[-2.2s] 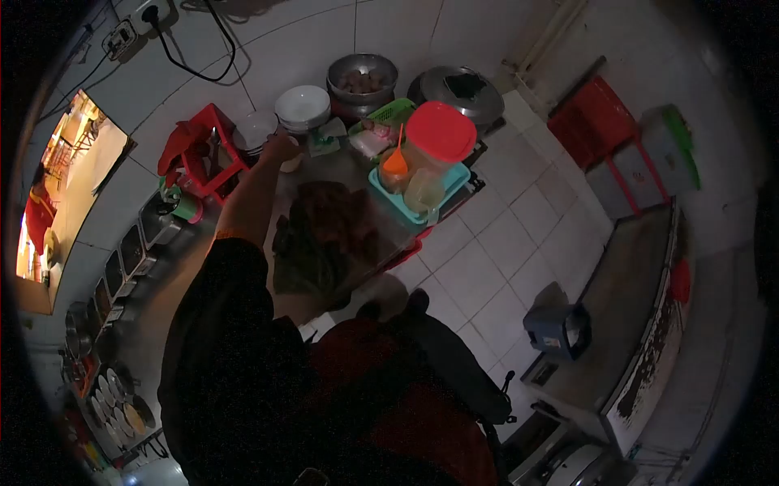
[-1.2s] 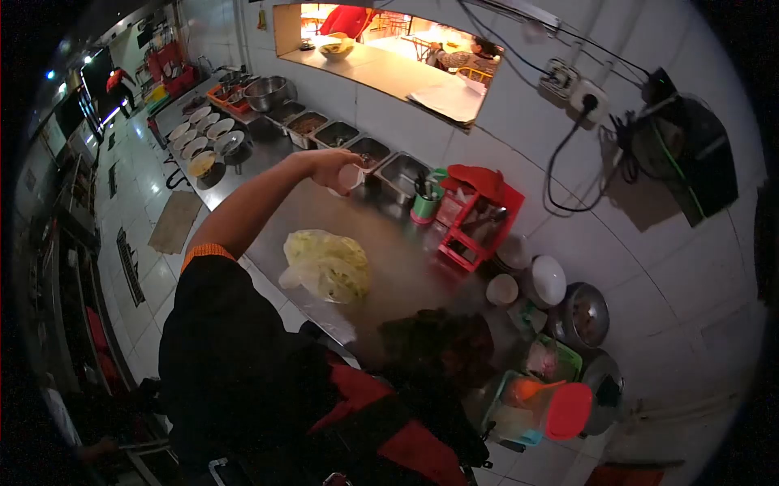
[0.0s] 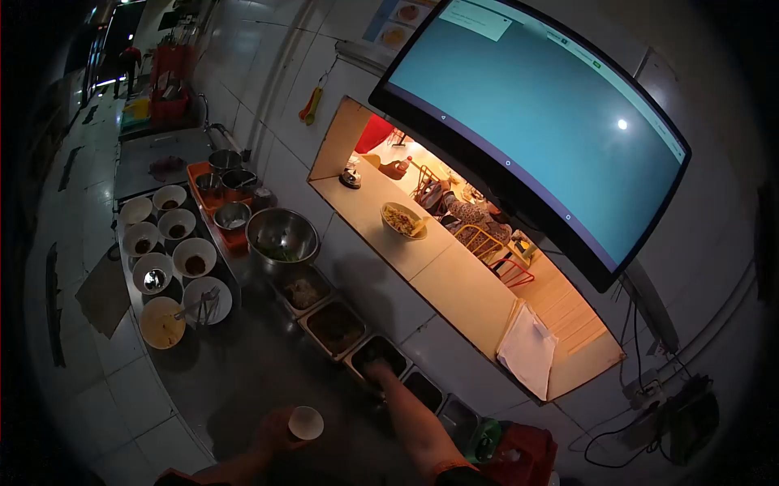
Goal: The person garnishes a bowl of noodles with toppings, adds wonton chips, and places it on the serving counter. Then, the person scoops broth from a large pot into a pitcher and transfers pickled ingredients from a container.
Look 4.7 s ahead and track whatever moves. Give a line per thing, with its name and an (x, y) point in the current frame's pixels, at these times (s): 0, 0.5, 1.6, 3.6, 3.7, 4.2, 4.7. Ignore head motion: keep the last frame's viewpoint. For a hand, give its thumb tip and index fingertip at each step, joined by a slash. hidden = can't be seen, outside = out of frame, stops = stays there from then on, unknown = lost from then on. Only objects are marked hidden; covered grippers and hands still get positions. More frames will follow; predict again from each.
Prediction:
small white bowl: (306, 423) (306, 419) (327, 396) (431, 270) stops
left hand: (308, 439)/(293, 408) (306, 435)/(290, 402) (323, 411)/(311, 379) (444, 288)/(433, 246) (457, 309)/(454, 266) (458, 6)/outside (452, 3)/outside
right hand: (364, 364)/(371, 367) (372, 378)/(368, 371) (338, 404)/(339, 404) outside outside outside outside

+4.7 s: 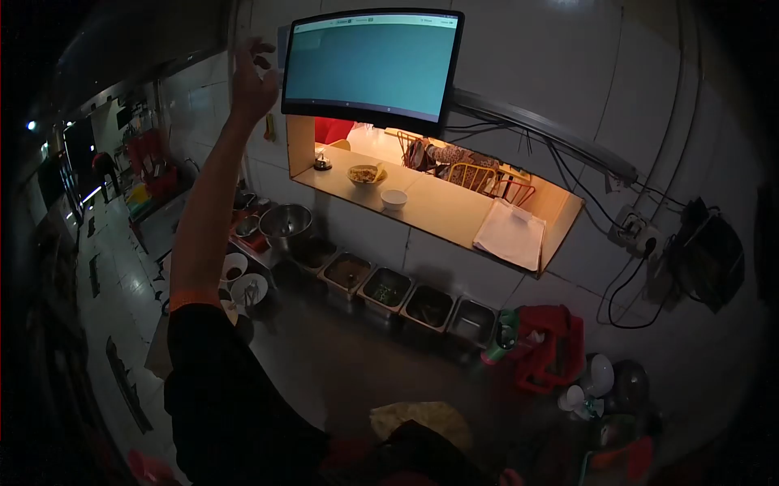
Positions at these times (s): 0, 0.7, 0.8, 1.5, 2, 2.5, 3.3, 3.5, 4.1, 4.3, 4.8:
bowl of noodles: (366, 175) (366, 175) (366, 175) (345, 184) (365, 315) (468, 378) (515, 379) (486, 373) (353, 230) (352, 196) (354, 179)
left hand: (269, 64)/(259, 36) (343, 186)/(344, 192) (347, 179)/(348, 185) (327, 178)/(328, 183) (330, 319)/(324, 325) (422, 391)/(422, 399) (472, 384)/(472, 389) (449, 380)/(448, 384) (331, 235)/(324, 247) (329, 199)/(327, 210) (331, 180)/(332, 184)
right hand: (499, 474)/(499, 469) (482, 470)/(488, 465) (484, 471)/(491, 470) (549, 425)/(552, 427) (597, 406)/(597, 409) (626, 378)/(627, 382) (503, 370)/(507, 361) (508, 352)/(508, 348) (479, 433)/(479, 435) (482, 442)/(481, 444) (503, 456)/(503, 460)

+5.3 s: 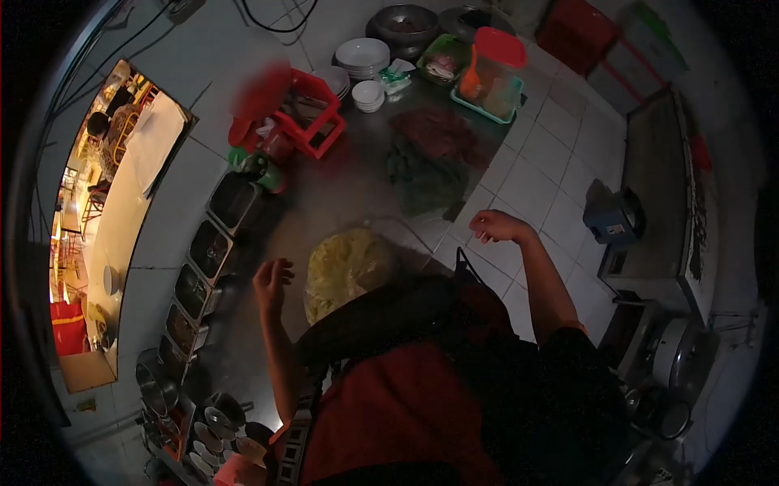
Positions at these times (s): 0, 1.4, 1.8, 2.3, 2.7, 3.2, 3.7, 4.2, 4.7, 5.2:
clear plastic pitcher: (499, 97) (568, 49) (574, 22) outside outside outside outside outside outside outside
round metal pot lid: (477, 21) (477, 21) (484, 24) (461, 43) (454, 50) (473, 35) (473, 38) (472, 39) (472, 36) (461, 21)
dark green cloth: (480, 17) (480, 17) (484, 15) (460, 33) (454, 39) (473, 24) (470, 26) (471, 27) (473, 27) (458, 12)
left hand: (271, 260)/(279, 262) outside (493, 15)/(483, 15) (471, 28)/(461, 29) (462, 34)/(455, 36) (474, 14)/(469, 17) (474, 18)/(470, 19) (478, 20)/(467, 22) (476, 19)/(470, 22) (468, 6)/(462, 10)
right hand: (472, 224)/(475, 228) (561, 75)/(559, 81) (578, 52)/(578, 56) (570, 22)/(568, 25) (565, 13)/(563, 17) (569, 22)/(570, 26) (564, 17)/(564, 20) (568, 17)/(566, 19) outside/(537, 2) outside

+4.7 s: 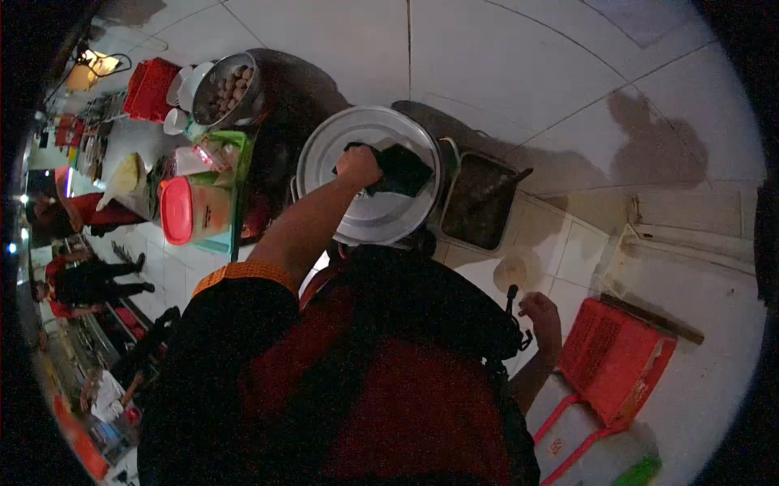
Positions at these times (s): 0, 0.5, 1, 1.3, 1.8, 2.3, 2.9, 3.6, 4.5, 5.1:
clear plastic pitcher: (519, 272) (541, 232) (512, 221) (497, 225) (495, 230) (494, 228) (449, 219) (371, 149) (424, 164) (583, 227)
round metal pot lid: (369, 174) (325, 145) (257, 124) (253, 127) (243, 128) (245, 137) (231, 148) (266, 115) (259, 113) (360, 175)
dark green cloth: (396, 170) (350, 132) (280, 102) (278, 110) (271, 108) (264, 113) (254, 128) (292, 95) (282, 103) (389, 173)
left hand: (373, 166)/(364, 158) (324, 136)/(305, 132) (254, 111)/(231, 107) (255, 119)/(228, 107) (245, 119)/(223, 107) (240, 129)/(215, 123) (220, 138)/(194, 129) (271, 112)/(245, 102) (261, 122)/(242, 119) (362, 173)/(351, 162)
right hand: (527, 298)/(523, 299) (552, 256)/(549, 255) (530, 241)/(526, 241) (521, 246)/(517, 245) (519, 250)/(517, 253) (516, 248)/(518, 250) (480, 225)/(482, 228) (371, 172)/(374, 170) (461, 168)/(461, 172) (594, 257)/(598, 241)

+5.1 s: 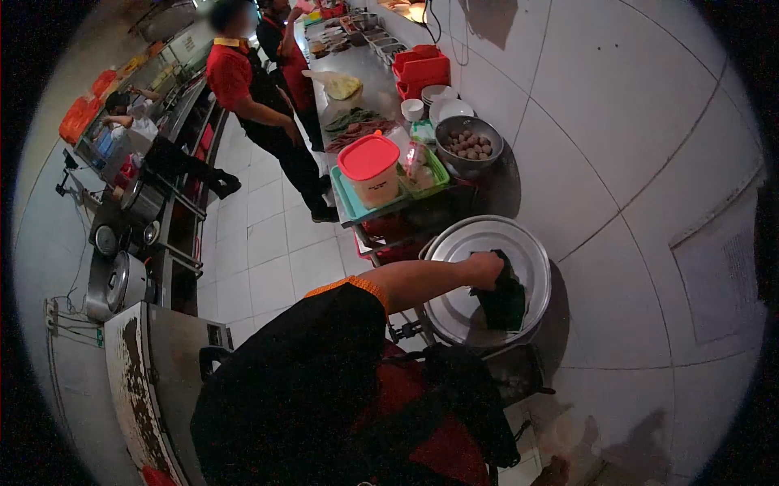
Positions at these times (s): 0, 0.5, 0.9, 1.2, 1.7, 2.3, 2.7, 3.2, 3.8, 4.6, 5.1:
clear plastic pitcher: (562, 437) (544, 464) (546, 455) (532, 432) (369, 245) (298, 122) (327, 67) (351, 54) (374, 12) (403, 3) (405, 5)
dark green cloth: (502, 298) (491, 309) (496, 305) (492, 300) (492, 300) (492, 300) hidden hidden hidden hidden hidden
left hand: (490, 282)/(490, 269) (485, 295)/(486, 282) (486, 290)/(487, 282) (457, 305)/(465, 286) (252, 282)/(252, 288) (263, 212)/(263, 225) (284, 157)/(285, 165) (309, 91)/(313, 98) (316, 83)/(311, 88) stops
right hand: (552, 461)/(562, 454) outside (539, 484)/outside (537, 453)/(529, 455) (385, 268)/(382, 268) (312, 117)/(310, 119) (335, 64)/(334, 66) (359, 45)/(357, 48) (381, 6)/(377, 8) outside outside

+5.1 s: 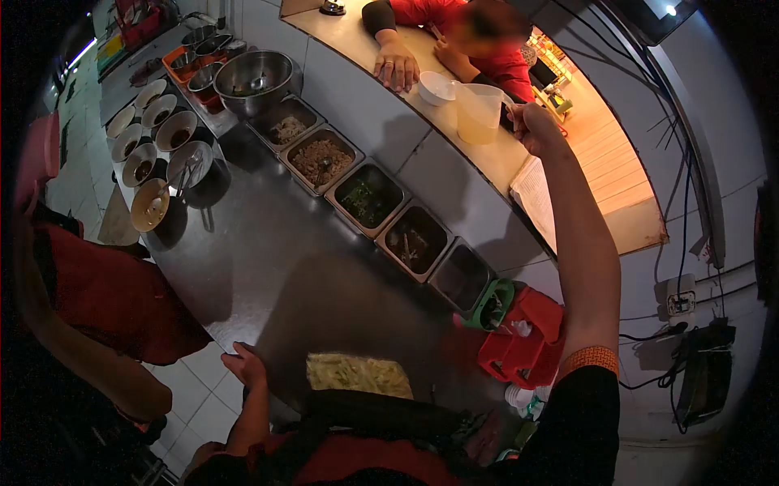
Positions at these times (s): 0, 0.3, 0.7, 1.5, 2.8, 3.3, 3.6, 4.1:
clear plastic pitcher: (478, 114) (476, 115) (476, 116) (491, 110) (490, 102) (523, 191) (534, 408) outside
left hand: (235, 341)/(228, 349) (234, 340)/(230, 349) (234, 341)/(228, 349) (234, 341)/(226, 348) (236, 340)/(228, 347) (236, 338)/(231, 348) (235, 335)/(229, 345) (353, 410)/(340, 409)
right hand: (512, 106)/(513, 110) (509, 103)/(511, 108) (510, 103)/(515, 105) (527, 89)/(525, 97) (533, 87)/(530, 91) (570, 209)/(566, 215) (569, 413)/(565, 414) outside

